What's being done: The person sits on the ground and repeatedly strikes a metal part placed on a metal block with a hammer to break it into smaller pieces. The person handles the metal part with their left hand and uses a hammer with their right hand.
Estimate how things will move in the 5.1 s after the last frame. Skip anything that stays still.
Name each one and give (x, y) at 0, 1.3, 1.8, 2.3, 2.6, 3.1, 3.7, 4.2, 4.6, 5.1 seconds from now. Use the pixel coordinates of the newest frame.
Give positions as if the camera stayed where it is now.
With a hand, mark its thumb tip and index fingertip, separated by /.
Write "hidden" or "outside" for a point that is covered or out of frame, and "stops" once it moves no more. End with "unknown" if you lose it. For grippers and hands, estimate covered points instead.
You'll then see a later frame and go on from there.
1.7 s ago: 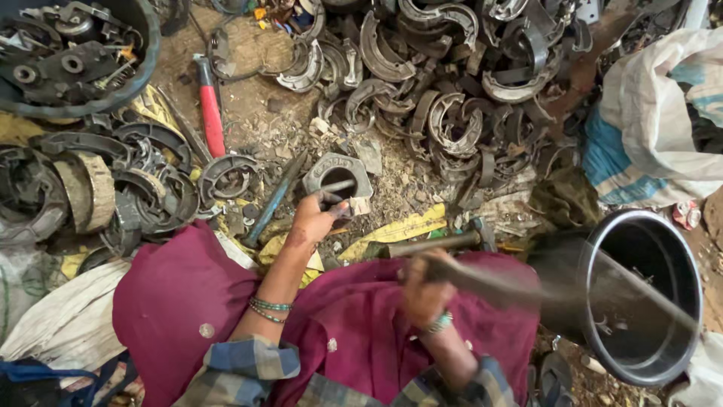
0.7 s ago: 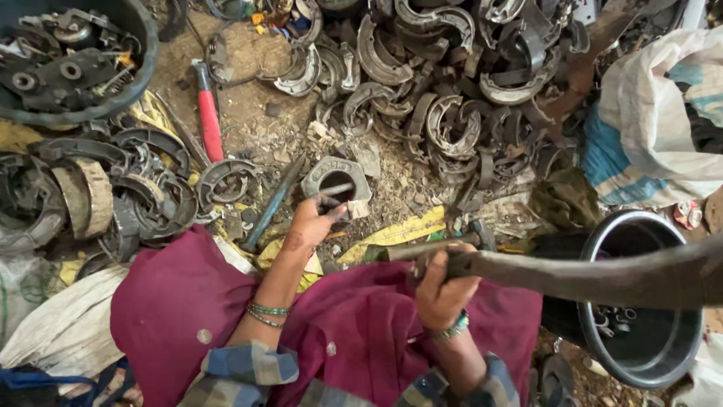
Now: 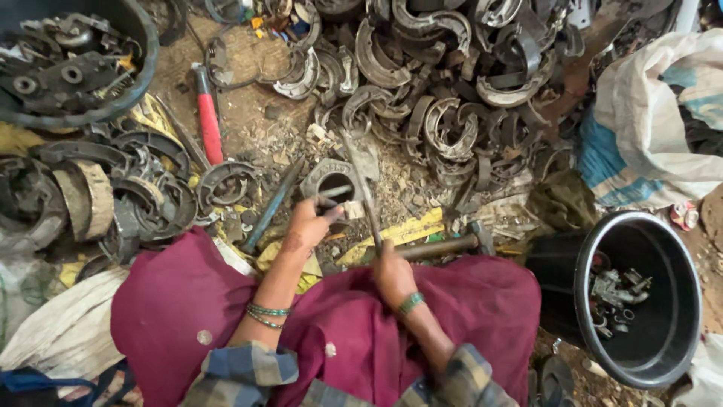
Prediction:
long curved machete-like blade: (367, 201) (382, 209) (375, 215) (374, 212) (389, 192) (396, 194) (373, 198) (399, 187) (391, 188) (396, 192)
small brake shoe with tan lining: (341, 209) (313, 186) (342, 186) (351, 205) (348, 209) (351, 215) stops
left hand: (343, 210)/(341, 209) (322, 175)/(316, 177) (361, 213)/(345, 177) (351, 215)/(358, 197) (350, 219)/(355, 209) (355, 227)/(359, 212) (345, 230)/(356, 215) (350, 230)/(356, 216) (344, 227)/(357, 211) (354, 223)/(357, 209)
right hand: (381, 256)/(392, 241) (373, 256)/(380, 252) (370, 261)/(379, 254) (371, 265)/(376, 260) (375, 258)/(387, 239) (376, 256)/(388, 243) (371, 253)/(381, 241) (382, 258)/(393, 246) (377, 257)/(388, 245) (375, 259)/(385, 248)

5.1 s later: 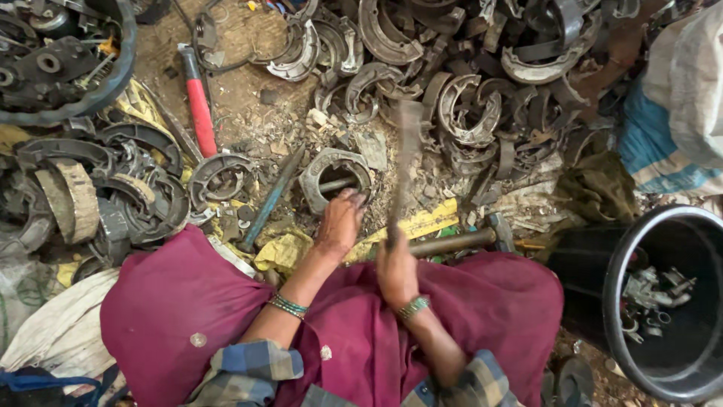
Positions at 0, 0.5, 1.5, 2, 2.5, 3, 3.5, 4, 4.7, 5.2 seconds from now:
long curved machete-like blade: (404, 175) (376, 185) (420, 164) (462, 175) (386, 179) (385, 179) (380, 183) (379, 183) (385, 179) (407, 167)
small brake shoe with tan lining: (358, 198) (356, 195) (358, 191) (358, 192) (354, 187) (347, 176) (344, 185) (346, 195) (345, 194) (344, 189)
left hand: (360, 208)/(363, 194) (359, 208)/(364, 194) (363, 207)/(364, 196) (360, 202)/(365, 189) (362, 195)/(358, 178) (362, 168)/(356, 160) (341, 215)/(349, 176) (349, 200)/(351, 198) (351, 206)/(352, 209) (349, 206)/(351, 211)
right hand: (381, 246)/(392, 235) (375, 243)/(386, 233) (387, 241)/(398, 232) (396, 231)/(413, 220) (378, 241)/(387, 229) (376, 239)/(383, 232) (372, 240)/(381, 232) (371, 241)/(379, 231) (380, 241)/(392, 226) (390, 245)/(402, 232)

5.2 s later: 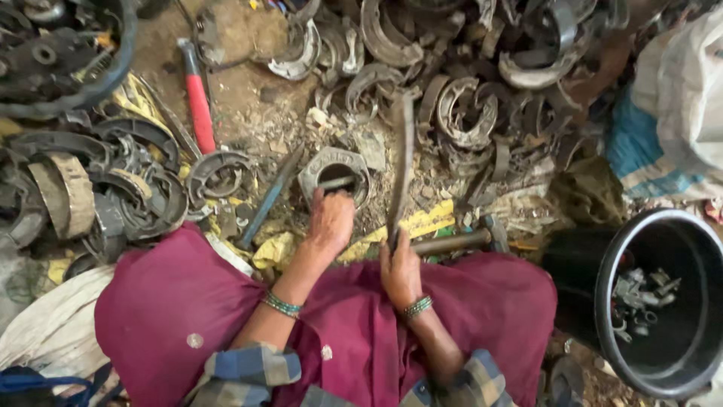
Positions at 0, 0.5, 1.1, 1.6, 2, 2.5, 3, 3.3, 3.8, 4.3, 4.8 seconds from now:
long curved machete-like blade: (403, 173) (438, 181) (372, 182) (391, 193) (375, 194) (378, 190) (374, 192) (380, 183) (376, 184) (403, 169) (395, 174)
small brake shoe with tan lining: (340, 194) (339, 197) (337, 198) (340, 204) (337, 197) (331, 170) (321, 164) (334, 185) (337, 195) stops
left hand: (345, 212)/(347, 216) (342, 213)/(345, 217) (342, 212)/(343, 218) (340, 213)/(343, 217) (338, 209)/(340, 214) (336, 175)/(329, 158) (323, 179)/(311, 153) (337, 202)/(330, 176) (327, 187)/(329, 199) (326, 197)/(330, 196) (327, 196)/(327, 200)
right hand: (386, 251)/(398, 237) (389, 242)/(403, 233) (376, 242)/(388, 233) (380, 243)/(391, 234) (374, 249)/(384, 240) (372, 250)/(380, 237) (371, 250)/(382, 233) (374, 244)/(385, 223) (380, 253)/(391, 242) stops

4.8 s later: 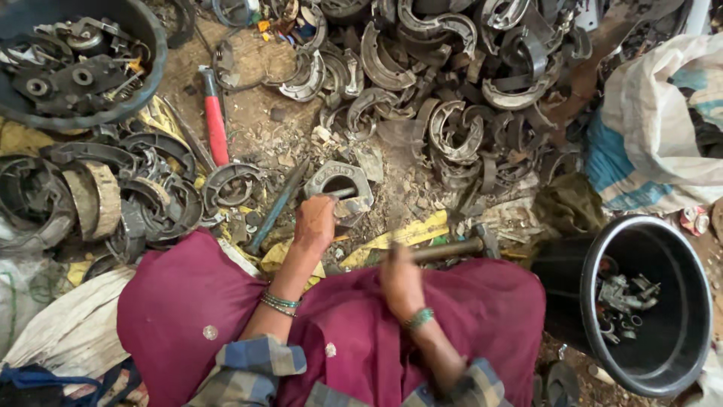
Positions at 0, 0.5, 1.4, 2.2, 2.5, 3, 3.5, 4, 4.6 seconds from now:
long curved machete-like blade: (398, 187) (421, 188) (572, 273) (392, 198) (496, 233) (511, 179) (487, 195) (490, 186) (530, 249)
right hand: (385, 264)/(395, 255) (397, 248)/(389, 256) (429, 252)/(434, 250) (389, 254)/(400, 246) (398, 254)/(405, 253) (419, 256)/(428, 251) (409, 264)/(417, 256) (417, 261)/(430, 255) (405, 260)/(417, 256)

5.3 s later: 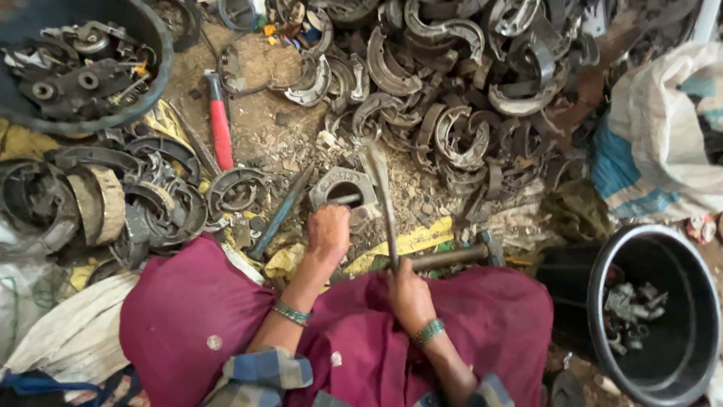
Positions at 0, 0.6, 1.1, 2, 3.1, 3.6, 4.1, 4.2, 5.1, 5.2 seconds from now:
long curved machete-like blade: (385, 206) (416, 188) (406, 187) (381, 207) (398, 202) (436, 182) (392, 199) (439, 187) (381, 216) (426, 195)
left hand: (338, 220)/(342, 221) (340, 213)/(340, 219) (339, 216)/(339, 223) (334, 221)/(336, 225) (366, 212)/(362, 197) (361, 200)/(362, 200) (354, 215)/(347, 211) (350, 208)/(349, 207) (353, 219)/(348, 218) (353, 220)/(351, 218)
right hand: (389, 266)/(399, 259) (405, 267)/(417, 259) (400, 266)/(410, 256) (391, 253)/(400, 246) (390, 259)/(398, 253) (414, 264)/(428, 245) (392, 273)/(401, 259) (411, 268)/(421, 256) (388, 275)/(398, 262) (407, 277)/(419, 264)

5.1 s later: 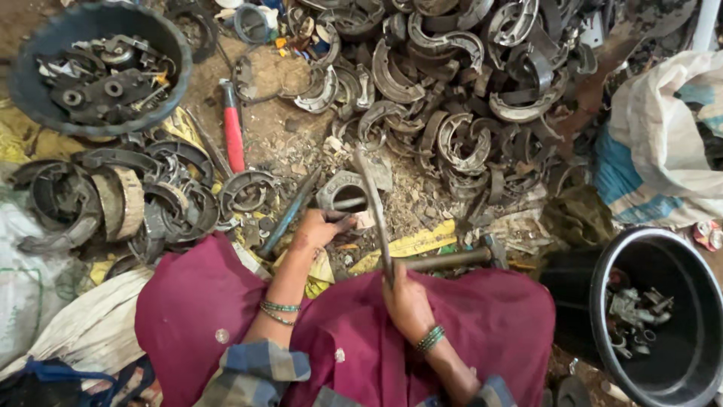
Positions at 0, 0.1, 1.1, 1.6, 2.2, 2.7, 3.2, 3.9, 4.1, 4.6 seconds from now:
long curved machete-like blade: (377, 213) (420, 190) (421, 163) (434, 158) (547, 175) (515, 158) (429, 155) (432, 189) (385, 188) (379, 190)
right hand: (385, 270)/(395, 258) (404, 272)/(415, 259) (411, 253)/(422, 245) (416, 248)/(429, 237) (428, 245)/(436, 236) (438, 248)/(446, 243) (411, 254)/(419, 246) (402, 259)/(417, 253) (386, 252)/(397, 247) (381, 247)/(394, 240)

